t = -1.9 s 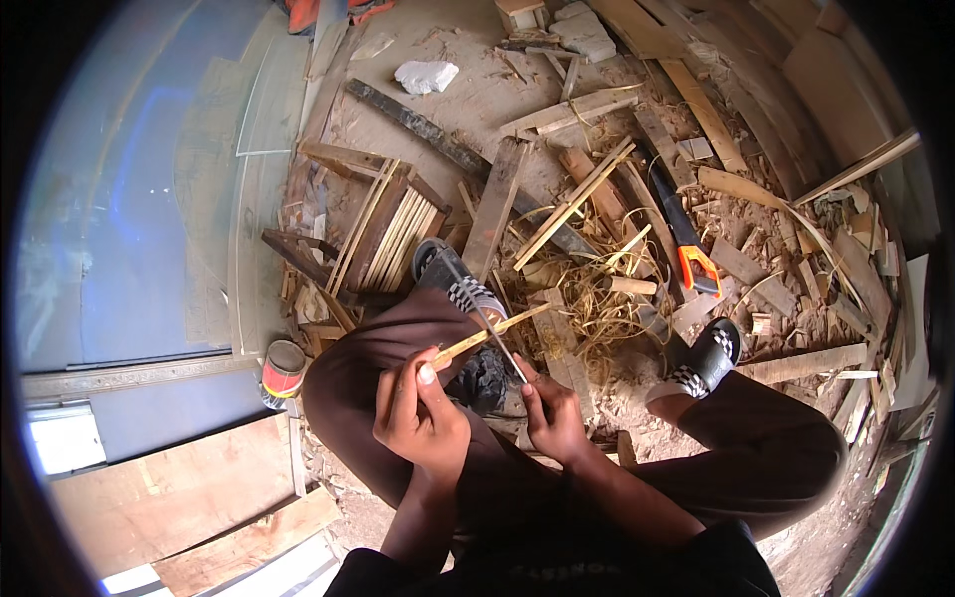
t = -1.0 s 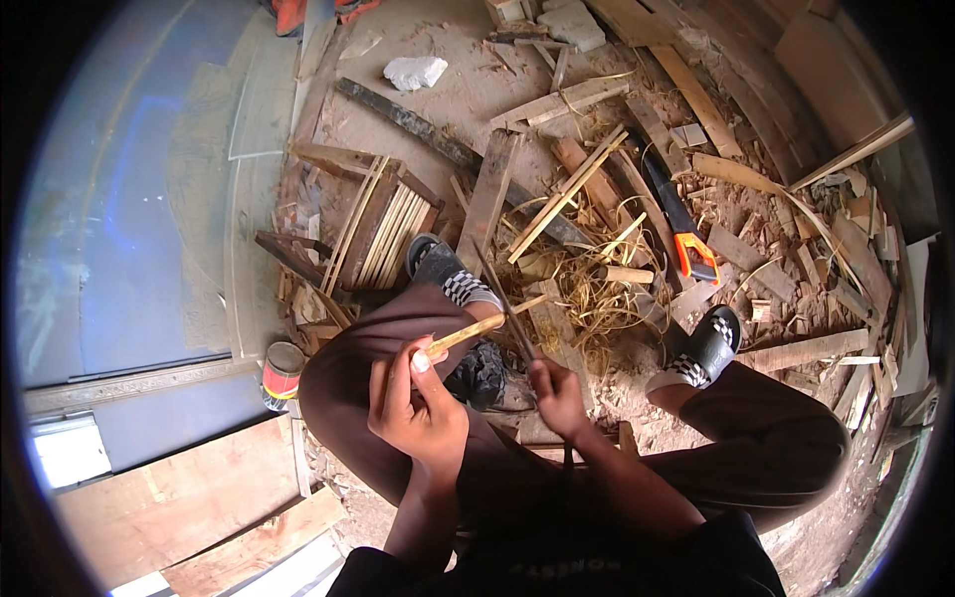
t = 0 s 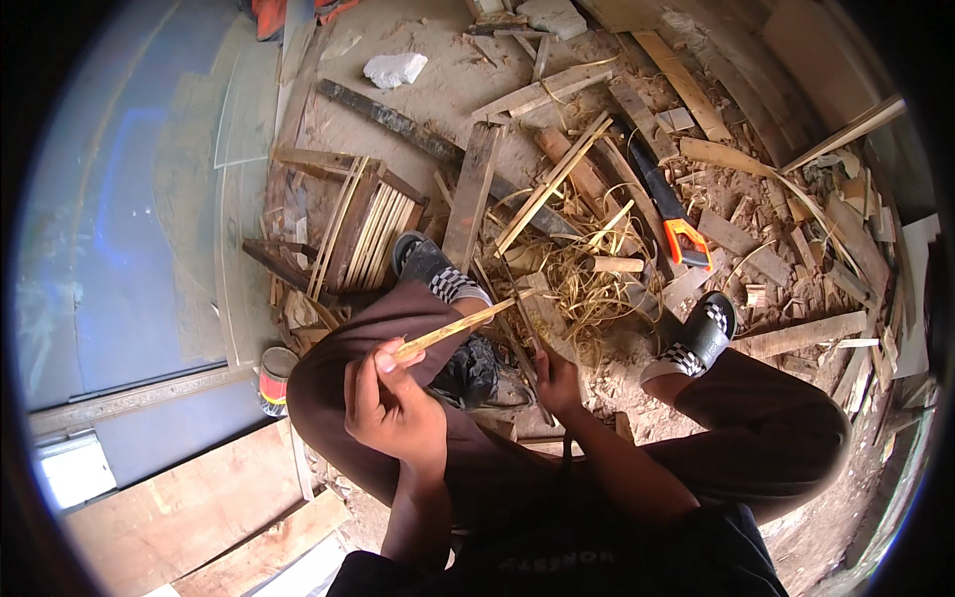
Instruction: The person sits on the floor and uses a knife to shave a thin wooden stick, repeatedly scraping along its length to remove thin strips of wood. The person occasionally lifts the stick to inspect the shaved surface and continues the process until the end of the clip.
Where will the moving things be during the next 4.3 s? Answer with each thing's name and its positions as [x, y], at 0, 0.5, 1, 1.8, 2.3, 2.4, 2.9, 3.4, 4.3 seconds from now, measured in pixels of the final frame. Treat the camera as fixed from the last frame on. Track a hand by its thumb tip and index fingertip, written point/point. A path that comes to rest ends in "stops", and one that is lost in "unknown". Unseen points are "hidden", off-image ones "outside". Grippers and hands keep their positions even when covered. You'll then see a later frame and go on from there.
thin pale wooden stick: [454, 328] [454, 328] [455, 325] [456, 320] [462, 339] [455, 341] [482, 327] [460, 321] [450, 323]
long knife with wooden handle: [528, 327] [530, 322] [534, 319] [539, 327] [514, 325] [526, 322] [482, 304] [475, 314] [478, 322]
left hand: [380, 351]/[395, 339] [379, 351]/[394, 343] [370, 350]/[387, 340] [360, 346]/[377, 337] [330, 368]/[395, 382] [315, 374]/[392, 381] [372, 314]/[424, 362] [353, 305]/[387, 357] [343, 309]/[379, 361]
right hand: [538, 357]/[534, 340] [547, 349]/[548, 329] [546, 353]/[547, 340] [541, 366]/[541, 354] [527, 347]/[522, 350] [535, 345]/[528, 353] [510, 351]/[501, 335] [504, 365]/[498, 353] [505, 365]/[503, 370]

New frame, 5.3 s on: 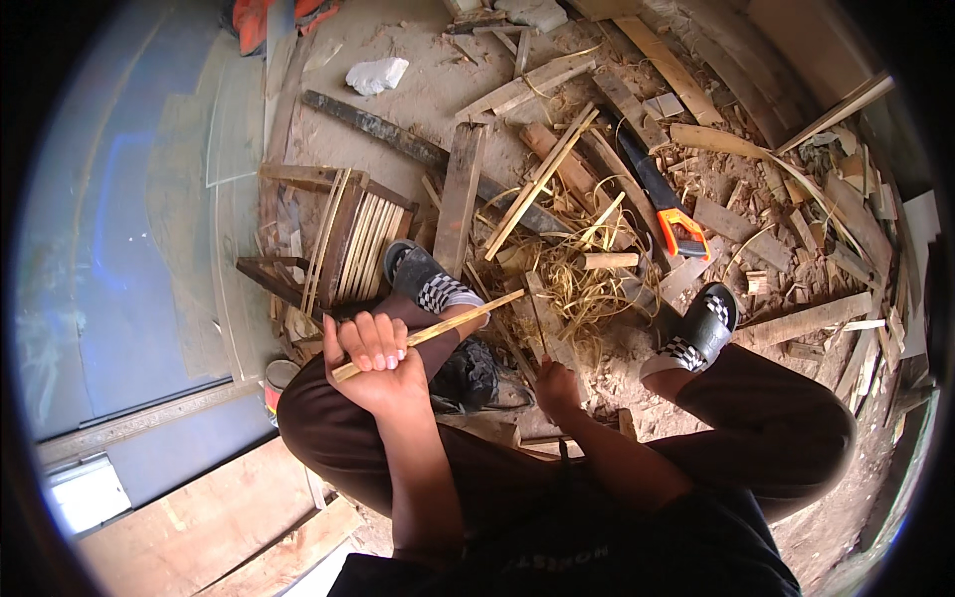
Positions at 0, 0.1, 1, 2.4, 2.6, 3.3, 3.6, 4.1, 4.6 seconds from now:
thin pale wooden stick: [432, 332] [432, 332] [418, 336] [413, 322] [414, 325] [412, 325] [416, 323] [417, 323] [426, 324]
long knife with wooden handle: [539, 328] [511, 329] [507, 313] [532, 323] [509, 316] [528, 313] [540, 319] [537, 322] [543, 313]
right hand: [543, 358]/[545, 373] [521, 358]/[524, 366] [521, 336]/[520, 357] [529, 348]/[531, 345] [519, 341]/[519, 348] [529, 332]/[532, 343] [536, 333]/[538, 346] [531, 342]/[536, 354] [544, 325]/[547, 350]

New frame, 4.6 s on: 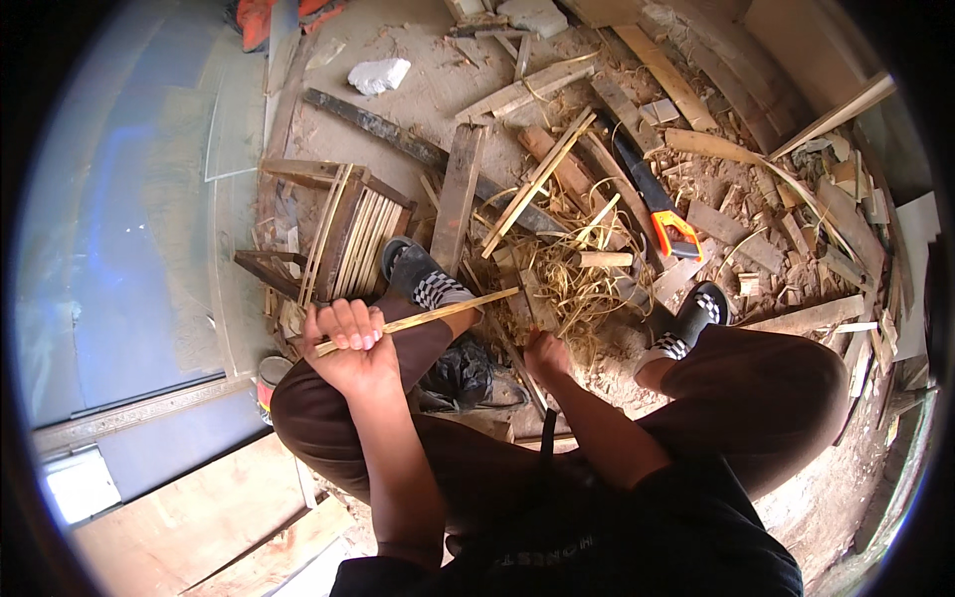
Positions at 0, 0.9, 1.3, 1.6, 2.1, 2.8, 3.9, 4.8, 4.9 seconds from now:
thin pale wooden stick: [418, 318] [413, 78] [467, 53] [460, 45] [455, 71] [467, 173] [644, 31] [596, 59] [589, 57]
long knife with wooden handle: [531, 313] hidden [791, 46] [756, 21] [761, 29] [535, 119] [656, 36] [663, 69] [666, 70]
left hand: [308, 305]/[338, 348] [177, 158]/[205, 170] [206, 154]/[222, 169] [207, 157]/[222, 172] [206, 157]/[225, 168] [311, 64]/[342, 57] [532, 115]/[543, 124] [478, 140]/[496, 106] [460, 129]/[485, 92]
right hand: [533, 325]/[536, 350] [794, 52]/[796, 78] [761, 51]/[752, 80] [731, 30]/[722, 63] [723, 49]/[732, 77] [524, 159]/[535, 169] [687, 6]/[667, 21] [673, 37]/[663, 42] [670, 39]/[662, 43]

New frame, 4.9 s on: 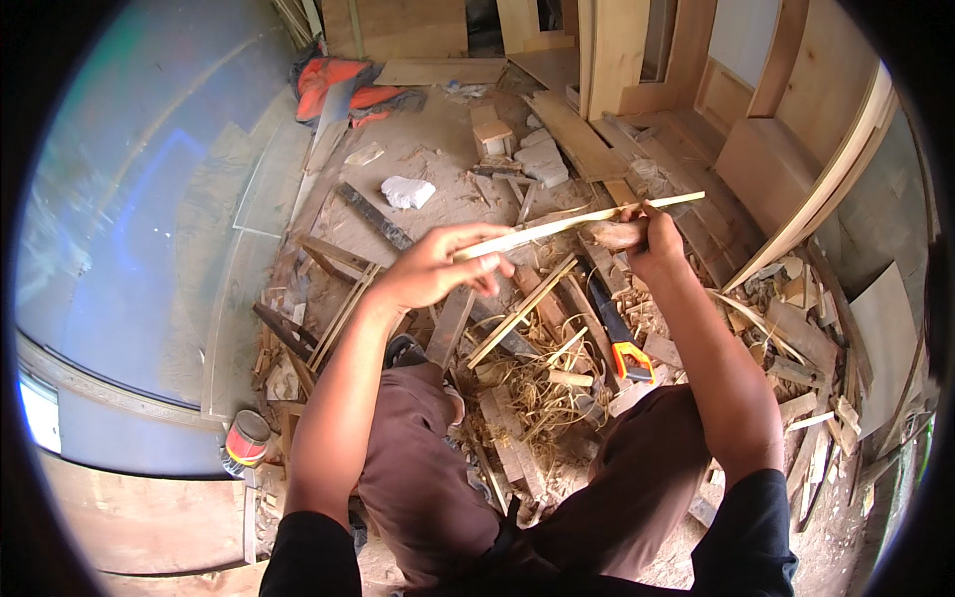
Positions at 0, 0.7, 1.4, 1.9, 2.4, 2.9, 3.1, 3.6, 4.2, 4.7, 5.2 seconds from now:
thin pale wooden stick: [579, 219] [382, 383] [435, 420] [436, 413] [449, 389] [452, 395] [457, 394] [441, 403] [438, 403] [453, 400] [443, 401]
long knife with wooden handle: [634, 227] [611, 251] [611, 311] [513, 422] [490, 415] [493, 405] [497, 421] [487, 428] [477, 439] [514, 437] [457, 408]
left hand: [495, 258]/[511, 237] [227, 401]/[285, 407] [359, 406]/[389, 442] [364, 410]/[393, 445] [377, 373]/[415, 412] [381, 388]/[414, 424] [383, 388]/[414, 423] [367, 400]/[402, 433] [365, 399]/[400, 432] [375, 402]/[409, 434] [370, 404]/[395, 435]
right hand: [640, 203]/[634, 206] [613, 223]/[607, 230] [599, 304]/[597, 315] [525, 440]/[518, 462] [506, 437]/[502, 461] [504, 433]/[495, 448] [501, 442]/[498, 457] [494, 446]/[493, 463] [498, 460]/[499, 472] [507, 457]/[510, 468] [475, 435]/[475, 448]

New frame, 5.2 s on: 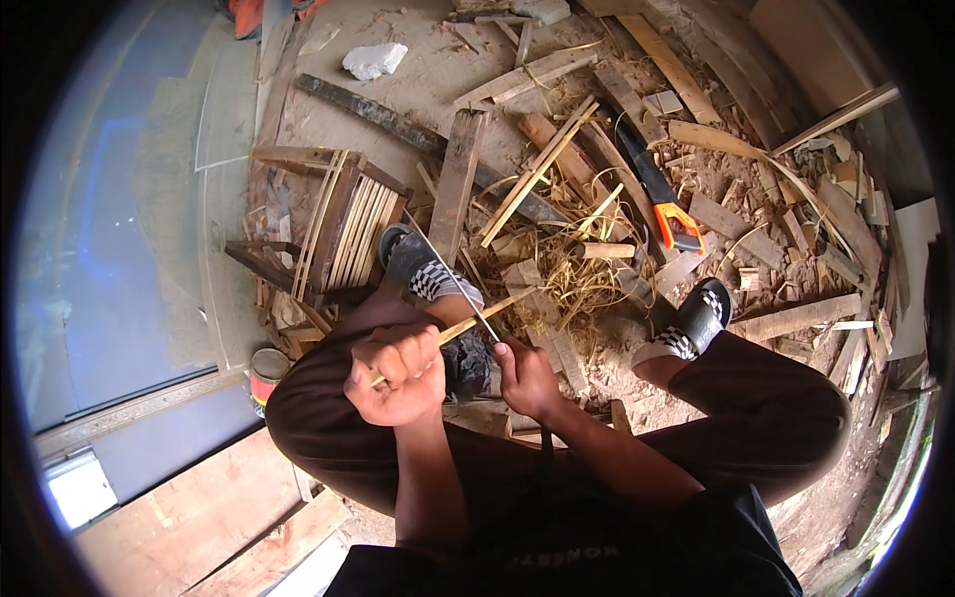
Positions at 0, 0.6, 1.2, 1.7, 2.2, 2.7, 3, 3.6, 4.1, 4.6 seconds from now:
thin pale wooden stick: [451, 333] [459, 340] [448, 336] [454, 340] [463, 335] [473, 331] [468, 331] [460, 331] stops
long knife with wooden handle: [476, 310] [470, 322] [492, 319] [465, 326] [467, 324] [510, 313] [478, 307] [525, 320] [520, 321] [483, 299]
right hand: [502, 343]/[505, 356] [497, 355]/[498, 361] [503, 352]/[505, 357] [491, 363]/[495, 363] [503, 350]/[503, 360] [520, 336]/[520, 350] [509, 346]/[508, 352] [531, 336]/[532, 355] [527, 342]/[527, 352] [509, 333]/[505, 341]

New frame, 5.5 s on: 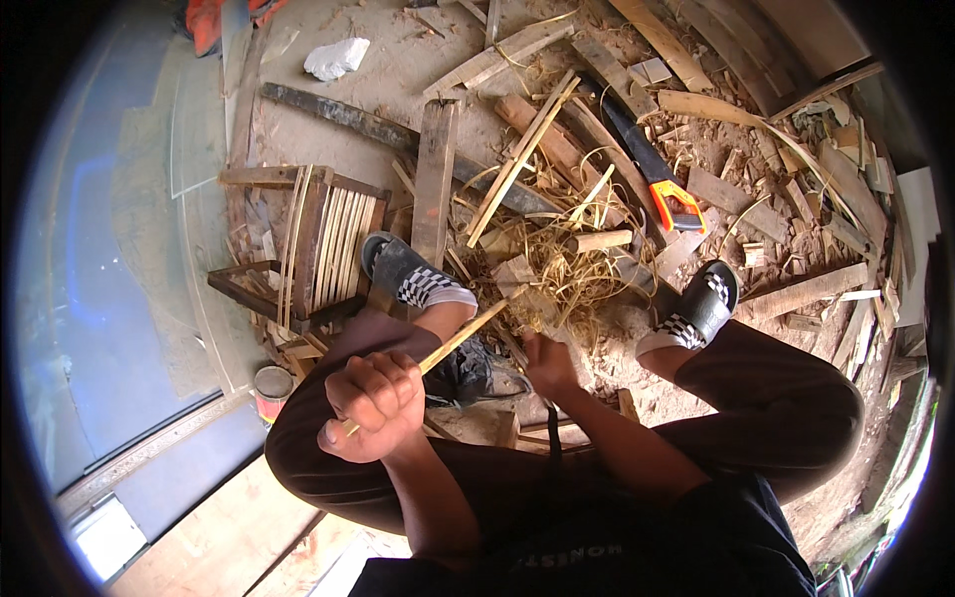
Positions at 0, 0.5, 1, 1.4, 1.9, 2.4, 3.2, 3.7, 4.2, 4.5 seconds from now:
thin pale wooden stick: [433, 358] [435, 359] [422, 375] [454, 382] [428, 375] [433, 369] [427, 364] [430, 362] [420, 364] [410, 372]
long knife with wooden handle: [522, 319] [534, 315] [481, 332] [528, 329] [501, 320] [499, 312] [510, 315] [532, 332] [535, 339] [534, 324]
left hand: [327, 430]/[373, 426] [314, 425]/[366, 422] [311, 453]/[382, 419] [335, 462]/[409, 434] [311, 432]/[382, 430] [315, 428]/[387, 426] [306, 420]/[380, 420] [312, 422]/[387, 419] [306, 413]/[377, 414] [287, 419]/[357, 422]
right hand: [527, 338]/[531, 344] [537, 341]/[541, 348] [496, 355]/[500, 364] [531, 338]/[536, 357] [509, 342]/[513, 353] [512, 338]/[515, 348] [528, 346]/[531, 354] [537, 348]/[539, 363] [541, 357]/[544, 362] [541, 351]/[546, 359]

